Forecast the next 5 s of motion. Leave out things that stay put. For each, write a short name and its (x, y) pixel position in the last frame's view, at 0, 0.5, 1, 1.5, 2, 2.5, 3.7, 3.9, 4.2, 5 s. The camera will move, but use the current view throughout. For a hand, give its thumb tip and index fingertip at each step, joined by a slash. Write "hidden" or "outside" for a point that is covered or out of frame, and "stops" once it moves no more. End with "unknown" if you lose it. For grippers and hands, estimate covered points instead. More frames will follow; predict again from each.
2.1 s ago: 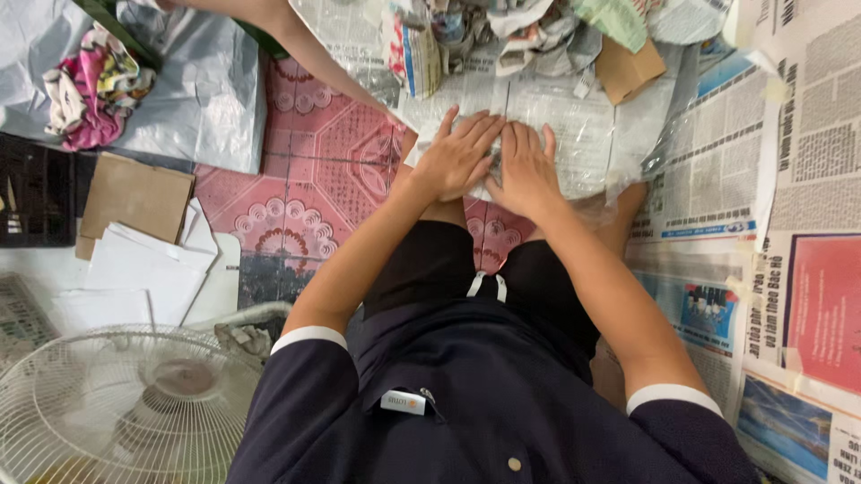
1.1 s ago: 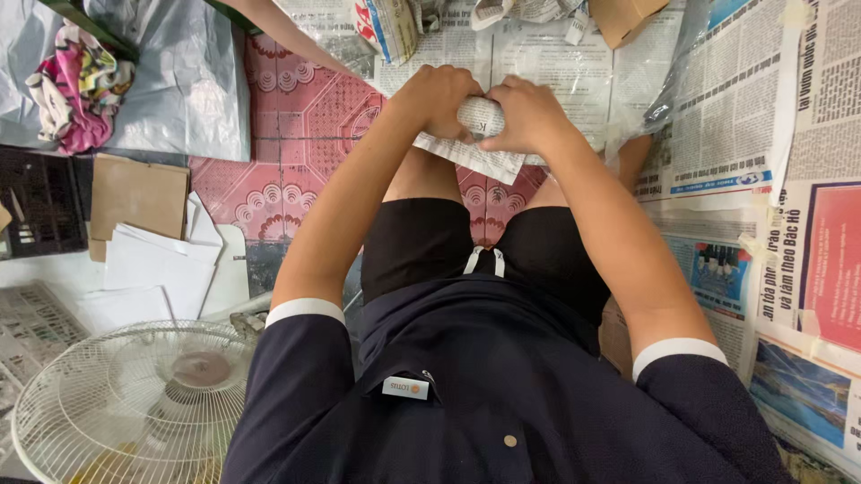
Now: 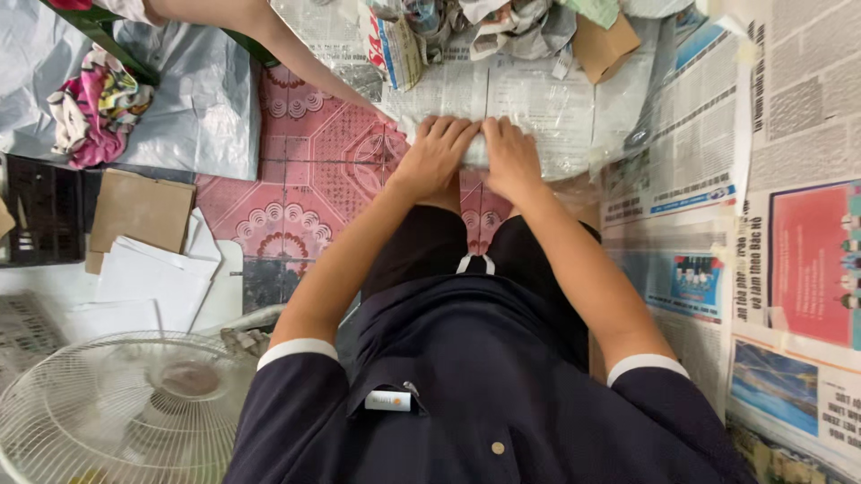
newspaper-wrapped cylindrical cup: (471, 142) (462, 159) (456, 159) (457, 162) (477, 190) (481, 253) (484, 251) (484, 257) (492, 266) (487, 277)
left hand: (460, 159)/(477, 119) (458, 172)/(473, 140) (452, 173)/(466, 140) (458, 183)/(464, 143) (429, 199)/(428, 188) (462, 285)/(466, 261) (483, 274)/(456, 229) (486, 279)/(460, 237) (487, 287)/(461, 241) (470, 278)/(465, 238)
right hand: (481, 173)/(487, 128) (478, 183)/(478, 143) (476, 182)/(472, 139) (475, 184)/(471, 141) (480, 215)/(499, 173) (472, 266)/(485, 229) (554, 239)/(508, 221) (529, 239)/(514, 229) (542, 269)/(522, 241) (549, 264)/(497, 259)

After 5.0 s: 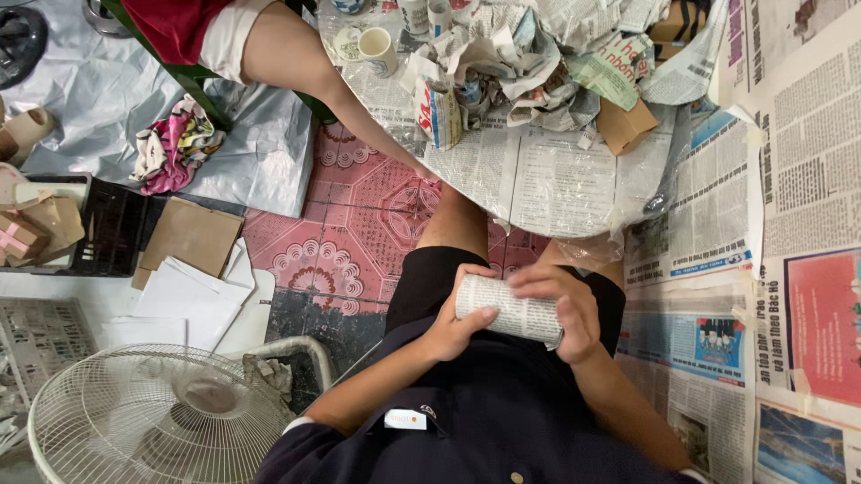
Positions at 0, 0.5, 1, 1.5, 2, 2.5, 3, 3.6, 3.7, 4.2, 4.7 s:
newspaper-wrapped cylindrical cup: (509, 309) (507, 300) (482, 234) (390, 97) (407, 40) (413, 49) (411, 42) stops
newspaper piece with blue print: hidden hidden hidden (620, 43) (620, 43) (620, 43) (620, 43) (620, 43) (620, 43) (609, 39) (665, 24)
left hand: (493, 311)/(490, 278) (499, 311)/(489, 269) (476, 253)/(467, 208) (416, 109)/(373, 67) (427, 56)/(398, 21) (428, 64)/(400, 26) (462, 182)/(448, 144) (510, 227)/(513, 208) stops
right hand: (565, 297)/(519, 293) (558, 292)/(519, 285) (558, 243)/(530, 206) (498, 245)/(500, 219) (480, 264)/(479, 236) (481, 254)/(484, 222) (515, 235)/(519, 200) (639, 151)/(653, 135) (655, 129)/(662, 117) (606, 63)/(604, 71) (671, 60)/(672, 48)

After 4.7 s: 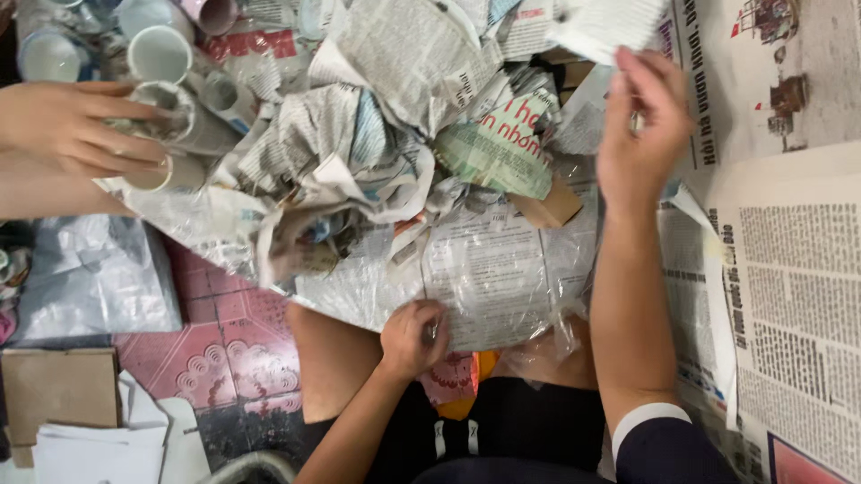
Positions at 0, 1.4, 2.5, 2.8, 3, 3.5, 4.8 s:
newspaper piece with blue print: (605, 27) (438, 363) (448, 381) (438, 363) (438, 356) (452, 371) (484, 363)
left hand: (445, 319)/(438, 308) (414, 332)/(444, 329) (434, 364)/(435, 350) (420, 340)/(424, 329) (412, 338)/(427, 328) (443, 356)/(450, 348) (429, 337)/(419, 337)
right hand: (619, 74)/(618, 49) (463, 377)/(462, 370) (463, 345)/(470, 337) (464, 344)/(461, 325) (465, 343)/(461, 331) (469, 341)/(461, 327) (500, 353)/(502, 330)

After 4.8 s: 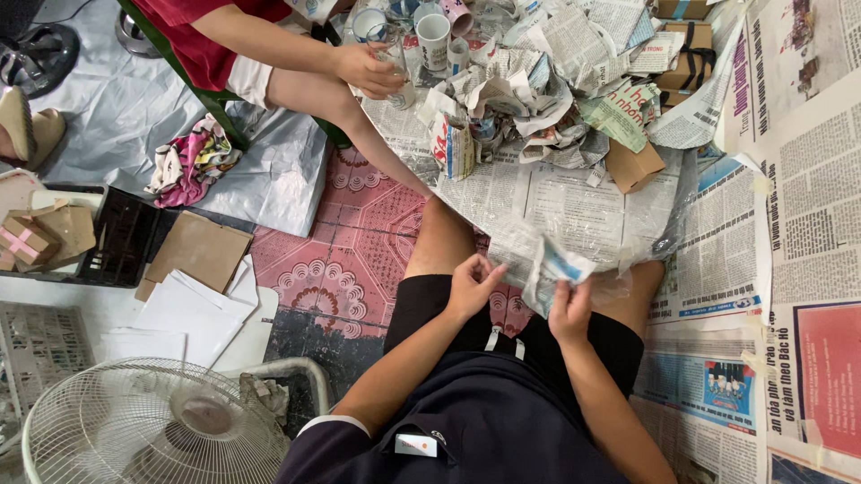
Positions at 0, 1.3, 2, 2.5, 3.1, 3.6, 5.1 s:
newspaper piece with blue print: (549, 273) (551, 251) (534, 264) (562, 287) (529, 263) (536, 244) (528, 252)
clear drinking glass: hidden (393, 68) (393, 68) (393, 68) (393, 68) (393, 68) (402, 101)
left hand: (503, 268)/(492, 273) (497, 277)/(495, 276) (532, 275)/(542, 236) (529, 273)/(534, 242) (523, 264)/(533, 237) (525, 256)/(528, 230) (393, 117)/(387, 118)
right hand: (560, 281)/(566, 266) (607, 261)/(619, 247) (573, 224)/(570, 221) (573, 229)/(570, 225) (550, 225)/(555, 210) (529, 222)/(539, 200) (500, 232)/(498, 215)

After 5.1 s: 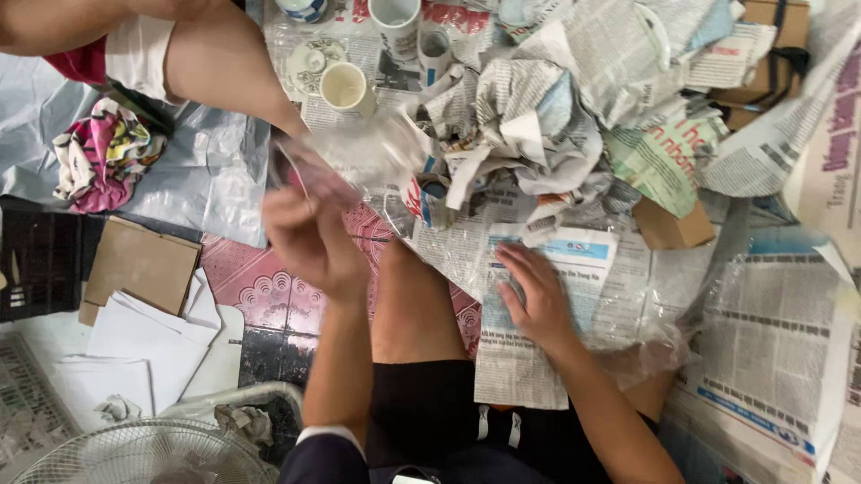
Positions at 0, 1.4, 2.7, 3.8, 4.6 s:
newspaper piece with blue print: (538, 316) (547, 307) (519, 308) (526, 297) (540, 302)
clear drinking glass: (343, 161) (570, 227) (535, 237) (533, 237) (546, 248)
left hand: (329, 202)/(319, 209) (547, 317)/(542, 271) (532, 253)/(526, 214) (522, 262)/(523, 220) (512, 260)/(512, 231)
right hand: (502, 285)/(501, 256) (569, 252)/(590, 216) (555, 273)/(568, 224) (550, 268)/(555, 224) (551, 276)/(556, 228)

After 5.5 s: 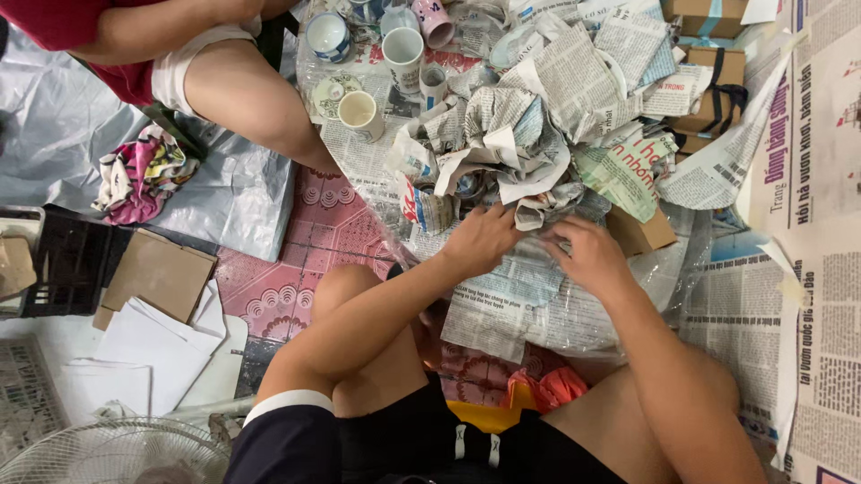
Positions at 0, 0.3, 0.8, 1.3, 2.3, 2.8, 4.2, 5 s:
newspaper piece with blue print: (504, 296) (500, 292) (496, 302) (502, 297) (515, 270) (515, 279) (512, 275) (505, 290)
clear drinking glass: (533, 246) (532, 245) (521, 260) hidden hidden hidden hidden hidden
left hand: (499, 247)/(517, 230) (515, 262)/(500, 249) (511, 274)/(512, 248) (505, 291)/(509, 256) (488, 278)/(503, 243) (484, 283)/(509, 244) (489, 271)/(512, 235) (480, 306)/(504, 259)
right hand: (543, 244)/(550, 236) (535, 258)/(548, 245) (528, 277)/(536, 259) (529, 302)/(532, 258) (516, 294)/(529, 244) (519, 300)/(533, 253) (509, 296)/(523, 249) (512, 316)/(522, 270)

